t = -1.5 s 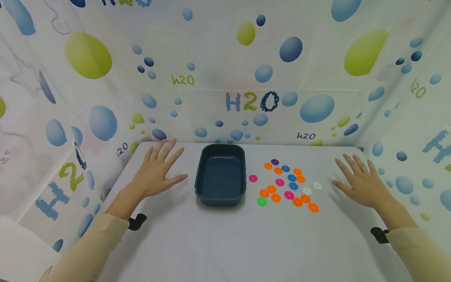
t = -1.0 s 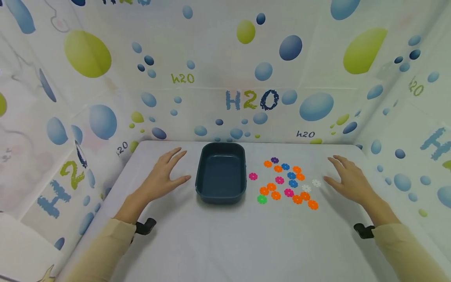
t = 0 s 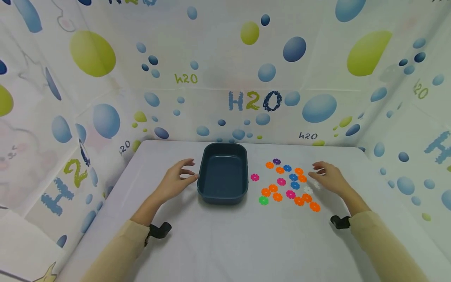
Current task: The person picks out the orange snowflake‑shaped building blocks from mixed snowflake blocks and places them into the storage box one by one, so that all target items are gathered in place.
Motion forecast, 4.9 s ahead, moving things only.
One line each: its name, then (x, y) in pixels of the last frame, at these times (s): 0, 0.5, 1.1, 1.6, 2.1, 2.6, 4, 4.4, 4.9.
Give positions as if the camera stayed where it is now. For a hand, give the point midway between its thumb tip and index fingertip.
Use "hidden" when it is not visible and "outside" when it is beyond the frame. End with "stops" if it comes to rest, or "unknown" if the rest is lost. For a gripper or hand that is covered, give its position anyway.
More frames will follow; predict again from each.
orange snowflake block: (299, 171) (299, 171) (298, 171) (298, 171) (299, 169) (299, 169) (285, 168) (273, 169) (258, 171)
right hand: (305, 169) (299, 169) (295, 170) (296, 171) (297, 169) (296, 168) (282, 167) (271, 168) (255, 170)

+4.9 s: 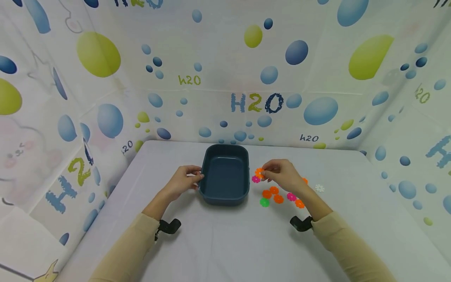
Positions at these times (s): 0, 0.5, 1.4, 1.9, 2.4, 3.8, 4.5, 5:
orange snowflake block: (259, 172) (244, 175) (219, 176) (213, 179) (211, 182) (211, 187) stops
right hand: (256, 172) (241, 174) (216, 174) (209, 177) (208, 180) (210, 180) (227, 175) (260, 170)

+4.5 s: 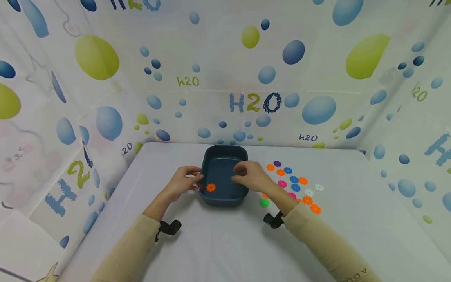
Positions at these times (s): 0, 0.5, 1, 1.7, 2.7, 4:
right hand: (227, 175) (259, 171) (289, 170) (303, 177) (298, 182) (298, 174)

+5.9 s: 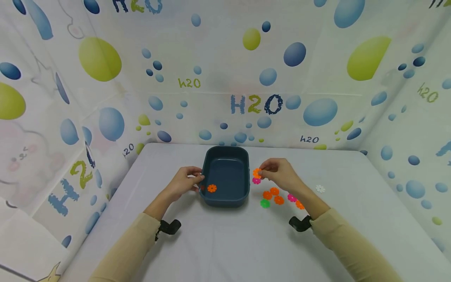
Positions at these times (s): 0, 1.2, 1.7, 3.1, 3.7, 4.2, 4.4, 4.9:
orange snowflake block: (257, 173) (230, 174) (218, 175) (212, 180) stops
right hand: (253, 171) (226, 172) (214, 173) (209, 177) (211, 175) (221, 173) (228, 172) (255, 172)

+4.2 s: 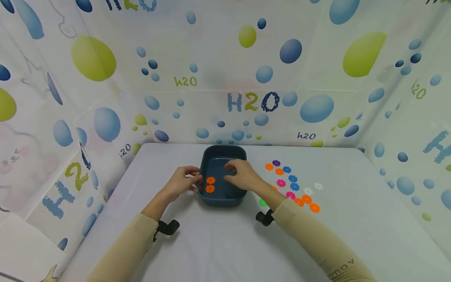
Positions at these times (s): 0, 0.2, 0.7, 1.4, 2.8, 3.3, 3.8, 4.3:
orange snowflake block: (315, 208) (315, 208) (315, 208) (315, 208) (315, 201) (310, 199) (289, 188) (271, 182)
right hand: (218, 173) (226, 172) (253, 171) (295, 183) (310, 203) (305, 198) (284, 188) (267, 182)

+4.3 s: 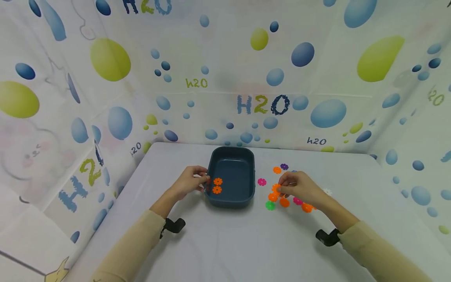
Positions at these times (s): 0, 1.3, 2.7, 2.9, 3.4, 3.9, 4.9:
orange snowflake block: (277, 190) (239, 177) (220, 171) stops
right hand: (273, 189) (234, 176) (216, 169) (217, 170) (215, 170) (215, 171) (224, 169)

